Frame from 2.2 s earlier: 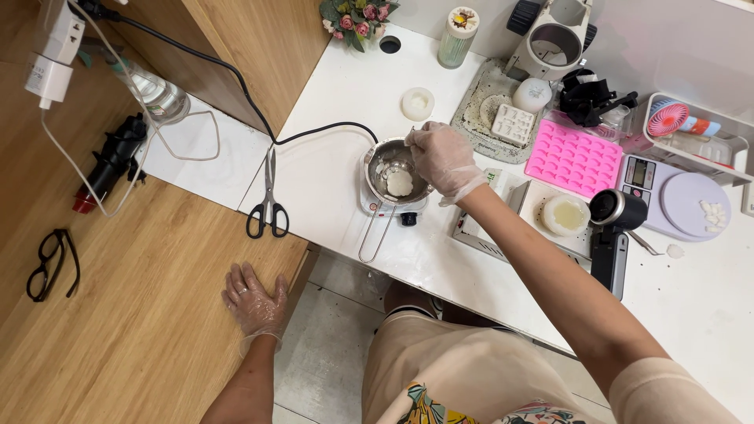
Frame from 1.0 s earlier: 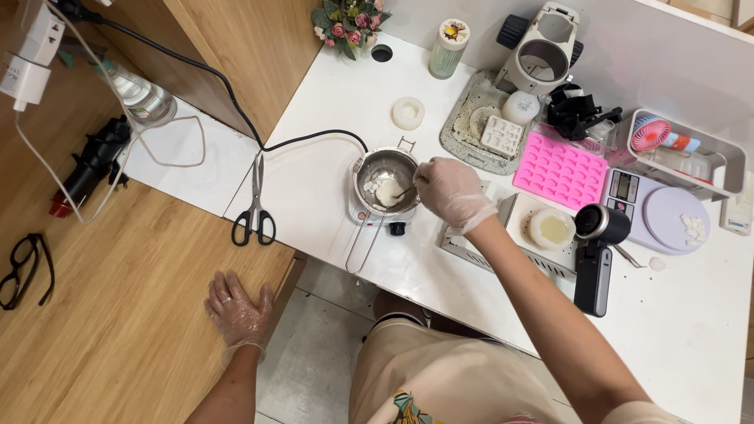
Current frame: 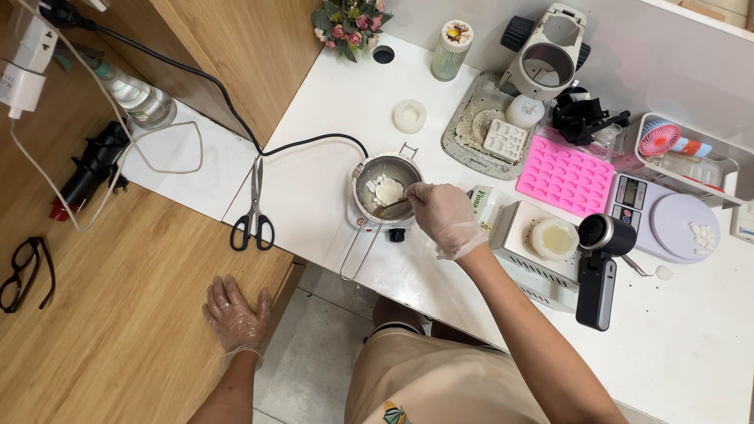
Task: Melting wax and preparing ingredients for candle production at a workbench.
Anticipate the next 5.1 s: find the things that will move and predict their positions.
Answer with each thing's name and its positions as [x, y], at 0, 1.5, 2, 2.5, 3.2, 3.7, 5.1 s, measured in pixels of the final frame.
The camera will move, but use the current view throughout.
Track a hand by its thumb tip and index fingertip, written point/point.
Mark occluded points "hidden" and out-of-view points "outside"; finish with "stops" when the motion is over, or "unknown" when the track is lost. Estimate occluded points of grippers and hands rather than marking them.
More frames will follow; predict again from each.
small gold metal spoon: [394, 204] [395, 197] [388, 196] [384, 194] [382, 191] stops
right hand: [413, 200]/[410, 198] [411, 193]/[407, 192] [402, 189]/[401, 189] [403, 189]/[398, 185] [398, 185]/[393, 181] [397, 184]/[393, 182] [394, 176]/[389, 177]

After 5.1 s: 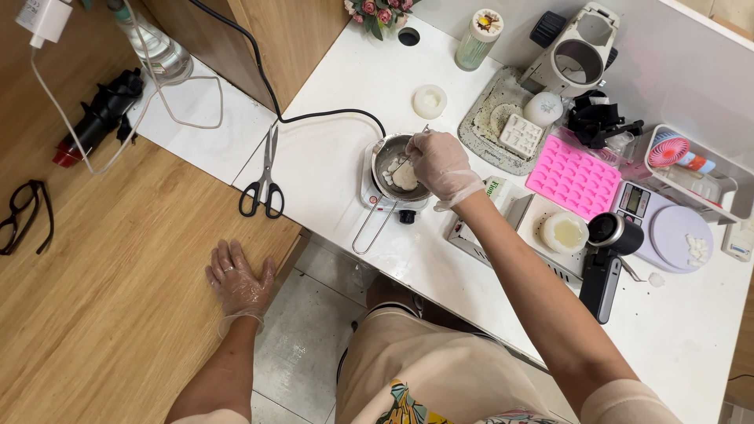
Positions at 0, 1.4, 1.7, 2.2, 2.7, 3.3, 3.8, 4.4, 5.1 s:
small gold metal spoon: [402, 164] [406, 172] [403, 164] [400, 168] [423, 147] [414, 169] [409, 169] [404, 162] [412, 177]
right hand: [417, 153]/[410, 154] [417, 162]/[411, 161] [412, 155]/[410, 155] [415, 156]/[413, 158] [431, 148]/[428, 148] [436, 156]/[424, 156] [424, 167]/[422, 169] [421, 160]/[416, 160] [434, 178]/[425, 176]

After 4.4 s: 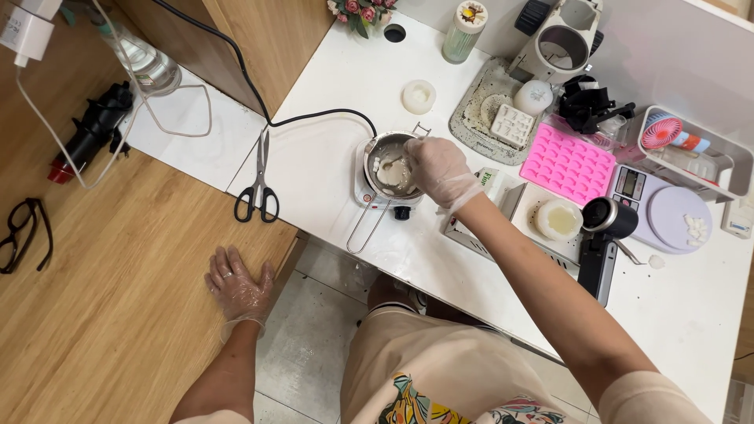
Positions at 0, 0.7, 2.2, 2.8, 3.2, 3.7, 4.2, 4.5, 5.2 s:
small gold metal spoon: [396, 160] [405, 175] [406, 178] [410, 181] [432, 168] [411, 163] [422, 174] [430, 176] [425, 169]
left hand: [268, 262]/[231, 247] [268, 261]/[231, 247] [270, 262]/[234, 247] [270, 262]/[234, 247] [271, 262]/[234, 247] [270, 262]/[232, 247] [270, 262]/[232, 246] [269, 260]/[232, 244] [246, 256]/[195, 250]
right hand: [412, 157]/[408, 157] [427, 174]/[417, 173] [434, 178]/[417, 173] [432, 177]/[420, 174] [447, 166]/[432, 166] [436, 170]/[421, 166] [437, 174]/[434, 169] [437, 180]/[461, 150] [543, 268]/[572, 237]

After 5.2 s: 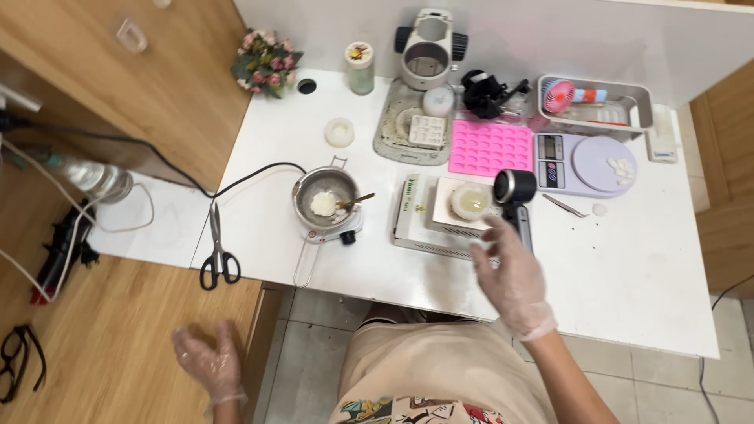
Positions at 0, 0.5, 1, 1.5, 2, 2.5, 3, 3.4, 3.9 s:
black handheld fan: [516, 210] [513, 197] [512, 196] [515, 197] [518, 193] [522, 197] [520, 206] stops
left hand: [223, 320]/[177, 327] [449, 235]/[410, 191] [471, 217]/[451, 164] [469, 204]/[452, 159] [451, 236]/[414, 190] [391, 272]/[347, 239] [367, 271]/[330, 239] [306, 253]/[261, 238] [296, 234]/[300, 241]
right hand: [468, 252]/[484, 216] [494, 228]/[528, 192] [502, 226]/[523, 196] [504, 230]/[524, 197] [517, 224]/[523, 189] [510, 222]/[528, 193] [539, 225]/[567, 197] [569, 219]/[592, 191] [454, 225]/[457, 195]

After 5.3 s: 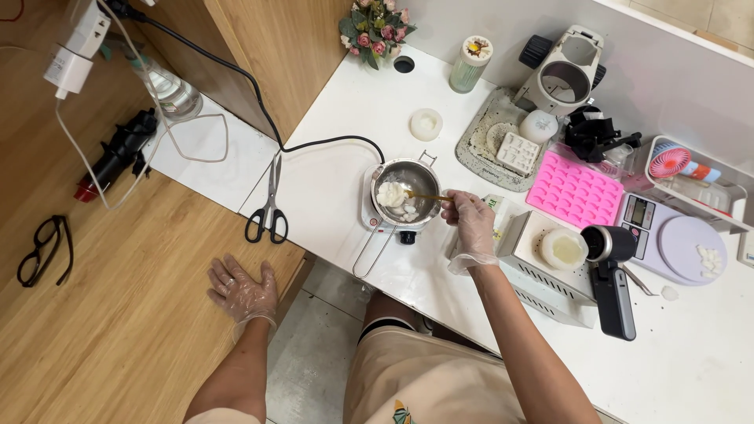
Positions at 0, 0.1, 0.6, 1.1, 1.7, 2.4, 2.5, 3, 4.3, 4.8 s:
small gold metal spoon: [429, 197] [429, 192] [439, 180] [427, 199] [418, 185] [408, 192] [408, 192] [411, 191] [415, 186] [415, 209]
right hand: [459, 195]/[448, 194] [459, 192]/[448, 192] [458, 183]/[450, 179] [458, 189]/[448, 191] [441, 181]/[431, 181] [419, 192]/[415, 190] [417, 191]/[414, 188] [414, 185]/[415, 185] [428, 182]/[424, 181] [421, 202]/[416, 204]

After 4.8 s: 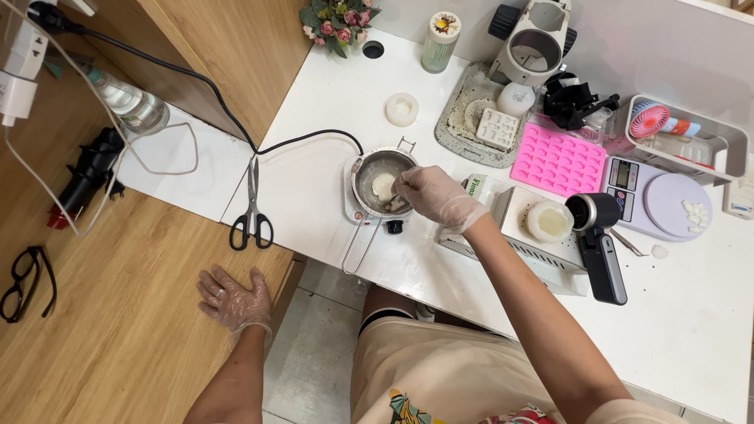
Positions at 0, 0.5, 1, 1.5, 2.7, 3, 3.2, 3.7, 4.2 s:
small gold metal spoon: [395, 198] [397, 199] [400, 182] [392, 182] stops
right hand: [400, 190]/[396, 192] [411, 195]/[409, 196] [417, 180]/[411, 177] [404, 180]/[400, 178] [407, 169]/[403, 168] [398, 174]/[397, 173] [405, 171]/[403, 169] [393, 170]/[389, 168] [393, 171]/[396, 174]

